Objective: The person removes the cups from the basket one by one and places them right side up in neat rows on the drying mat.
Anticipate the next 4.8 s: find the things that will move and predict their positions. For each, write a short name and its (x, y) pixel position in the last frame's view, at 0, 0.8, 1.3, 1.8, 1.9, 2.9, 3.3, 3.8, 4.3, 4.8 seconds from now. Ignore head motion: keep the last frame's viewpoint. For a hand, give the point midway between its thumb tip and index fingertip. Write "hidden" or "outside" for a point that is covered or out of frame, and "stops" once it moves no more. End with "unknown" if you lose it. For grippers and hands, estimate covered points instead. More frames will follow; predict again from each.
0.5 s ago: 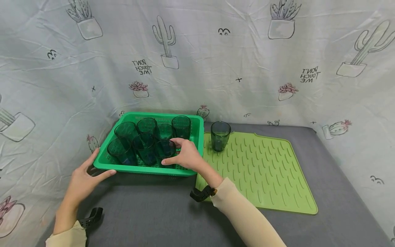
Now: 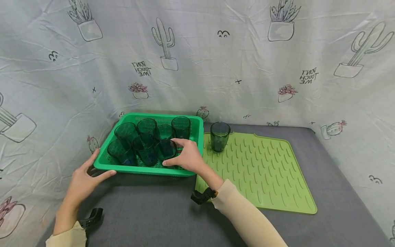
dark green translucent cup: (168, 152) (170, 150) (176, 143) (196, 132) (201, 131) (245, 127) (249, 133) (243, 134) (241, 136) (241, 137)
right hand: (164, 151) (167, 144) (175, 138) (198, 127) (203, 126) (249, 122) (251, 125) (245, 128) (244, 130) (243, 132)

